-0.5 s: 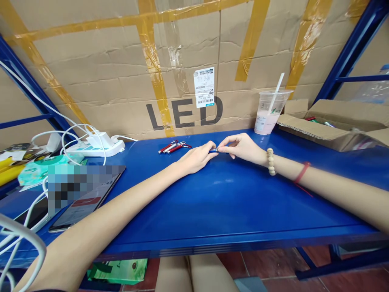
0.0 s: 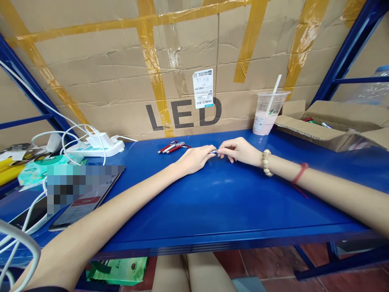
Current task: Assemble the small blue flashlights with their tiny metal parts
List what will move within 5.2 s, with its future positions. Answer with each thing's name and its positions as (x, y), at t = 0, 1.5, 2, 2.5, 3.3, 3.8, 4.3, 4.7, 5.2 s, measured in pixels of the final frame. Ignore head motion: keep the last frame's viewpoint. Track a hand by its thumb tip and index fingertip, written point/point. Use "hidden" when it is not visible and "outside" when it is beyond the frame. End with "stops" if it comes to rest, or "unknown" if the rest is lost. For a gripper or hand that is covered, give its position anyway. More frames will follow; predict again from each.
right hand: (216, 151)/(220, 157) (213, 153)/(216, 163) (214, 153)/(217, 163) (215, 150)/(221, 160) (215, 149)/(216, 146) (217, 154)/(220, 154) stops

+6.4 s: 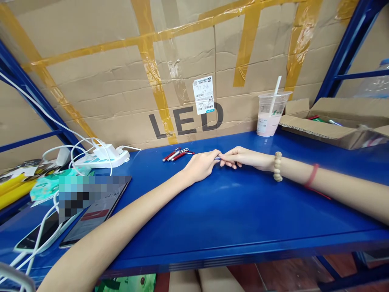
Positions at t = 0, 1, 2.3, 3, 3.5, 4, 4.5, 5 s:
right hand: (219, 156)/(221, 169) (220, 156)/(218, 155) (220, 158)/(219, 157) (219, 158)/(218, 158) (220, 159)/(221, 158) (221, 154)/(221, 153) (221, 156)/(225, 157) (223, 156)/(228, 163)

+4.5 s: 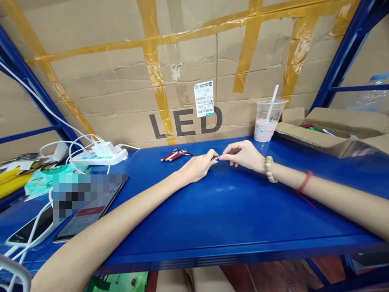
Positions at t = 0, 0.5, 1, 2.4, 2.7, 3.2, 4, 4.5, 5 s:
right hand: (218, 158)/(221, 159) (220, 159)/(224, 165) (217, 150)/(223, 164) (221, 160)/(224, 166) (217, 160)/(223, 171) (216, 158)/(222, 167) (214, 154)/(218, 164) stops

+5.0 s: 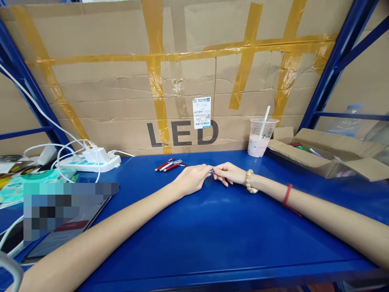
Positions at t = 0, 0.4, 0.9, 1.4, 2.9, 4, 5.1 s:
small blue flashlight with metal ring: (211, 171) (210, 169) (204, 165) (208, 167) (212, 173) (210, 175) (208, 170)
left hand: (209, 173)/(211, 174) (209, 172)/(213, 170) (206, 167)/(209, 165) (210, 170)/(212, 169) (212, 176)/(216, 174) (210, 176)/(214, 181) (209, 171)/(210, 172)
right hand: (211, 169)/(216, 179) (211, 165)/(219, 178) (212, 165)/(217, 165) (212, 168)/(214, 166) (213, 172)/(217, 175) (208, 175)/(212, 185) (221, 170)/(224, 171)

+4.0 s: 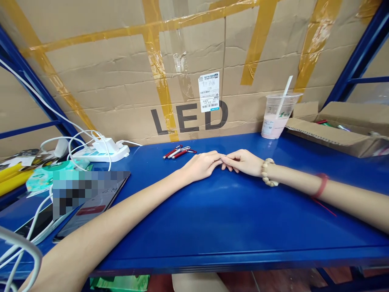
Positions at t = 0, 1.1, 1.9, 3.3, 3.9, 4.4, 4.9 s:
small blue flashlight with metal ring: (220, 160) (218, 154) (218, 155) (213, 153) (213, 153) (213, 155) (208, 150)
small blue flashlight barrel: hidden (233, 154) (233, 149) (224, 163) (224, 164) (224, 163) (227, 155)
left hand: (221, 160)/(224, 165) (219, 155)/(220, 156) (219, 155)/(219, 160) (219, 156)/(216, 156) (217, 155)/(218, 157) (217, 156)/(217, 157) (217, 150)/(214, 152)
right hand: (219, 159)/(223, 170) (232, 154)/(235, 155) (232, 149)/(232, 152) (219, 167)/(219, 167) (216, 166)/(219, 169) (217, 165)/(223, 171) (221, 155)/(231, 167)

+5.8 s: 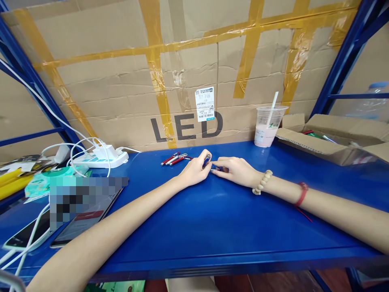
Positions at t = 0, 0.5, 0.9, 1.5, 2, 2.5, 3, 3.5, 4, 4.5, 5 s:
small blue flashlight barrel: (221, 169) (221, 170) (221, 169) (221, 166) (222, 163) (222, 161) (218, 161) (219, 167) stops
right hand: (214, 171)/(210, 169) (214, 172)/(214, 173) (213, 172)/(215, 174) (215, 168)/(215, 172) (215, 162)/(216, 169) (216, 160)/(214, 163) (214, 163)/(213, 169) (214, 169)/(212, 170) (213, 172)/(214, 173) (213, 174)/(211, 174) (212, 173)/(215, 177)

